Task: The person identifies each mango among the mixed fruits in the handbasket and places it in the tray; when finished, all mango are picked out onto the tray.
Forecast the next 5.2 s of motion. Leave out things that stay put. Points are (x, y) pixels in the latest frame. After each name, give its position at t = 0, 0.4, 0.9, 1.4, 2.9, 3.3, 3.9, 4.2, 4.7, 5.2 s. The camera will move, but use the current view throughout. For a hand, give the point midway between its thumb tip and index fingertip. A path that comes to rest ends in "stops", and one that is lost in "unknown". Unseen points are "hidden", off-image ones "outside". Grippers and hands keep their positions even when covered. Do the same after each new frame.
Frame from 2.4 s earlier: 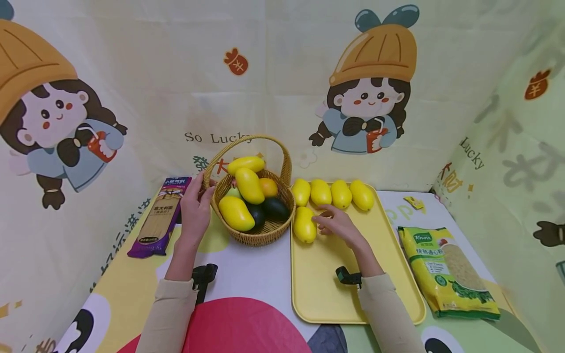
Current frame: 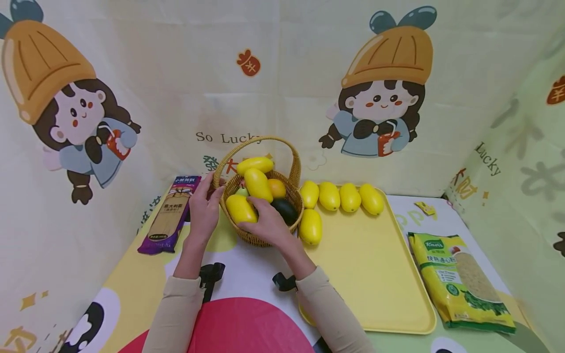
yellow mango: (241, 210) (241, 210) (247, 210) (253, 213) (326, 216) (345, 231) (340, 227) (334, 227) (334, 227) (339, 228)
right hand: (241, 212) (243, 211) (251, 210) (258, 212) (336, 216) (354, 228) (353, 217) (344, 219) stops

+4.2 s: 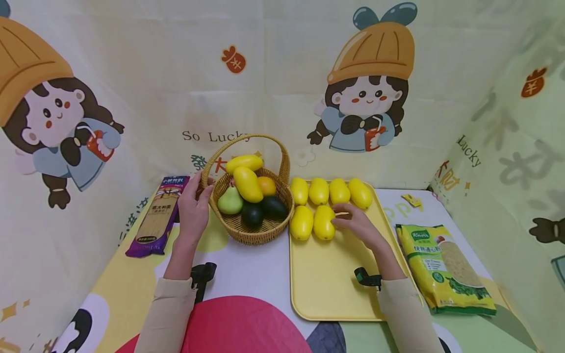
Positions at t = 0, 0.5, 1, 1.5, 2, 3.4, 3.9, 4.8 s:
right hand: (333, 214) (331, 214) (334, 215) (333, 209) (310, 196) (251, 186) stops

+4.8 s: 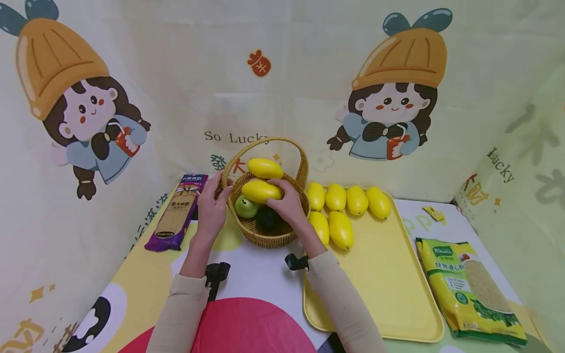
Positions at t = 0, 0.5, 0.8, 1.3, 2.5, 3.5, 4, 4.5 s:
yellow mango: (261, 191) (269, 194) (281, 197) (299, 200) (360, 215) (375, 240) (370, 237) (368, 235)
right hand: (266, 191) (274, 193) (286, 196) (305, 198) (369, 214) (385, 235) (384, 230) (377, 227)

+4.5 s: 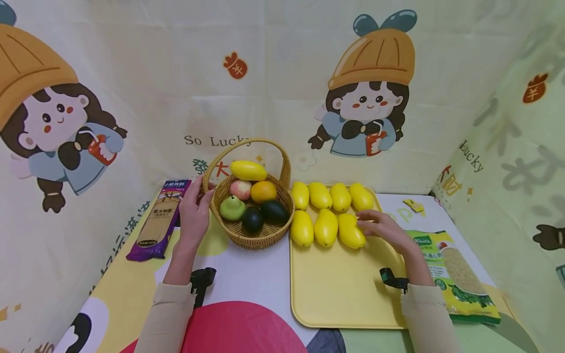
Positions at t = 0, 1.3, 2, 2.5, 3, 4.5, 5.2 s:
yellow mango: (248, 171) (248, 171) (248, 171) (248, 171) (248, 171) (242, 180) (238, 196)
right hand: (359, 222) (353, 213) (311, 206) (273, 194) (261, 174) (240, 179) (235, 198)

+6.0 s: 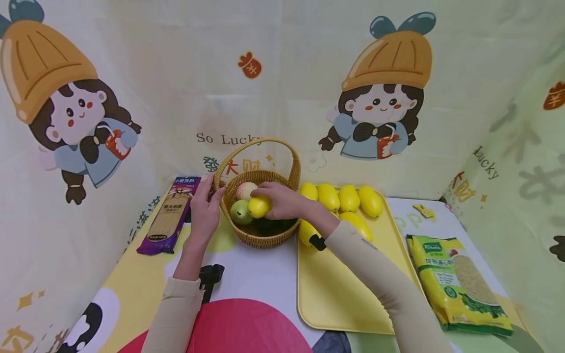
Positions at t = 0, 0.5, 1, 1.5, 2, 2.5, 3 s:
yellow mango: (260, 206) (274, 211) (298, 209) (322, 208) (345, 209) (373, 213) (391, 220)
right hand: (257, 206) (270, 211) (293, 212) (319, 210) (349, 210) (379, 215) (398, 220)

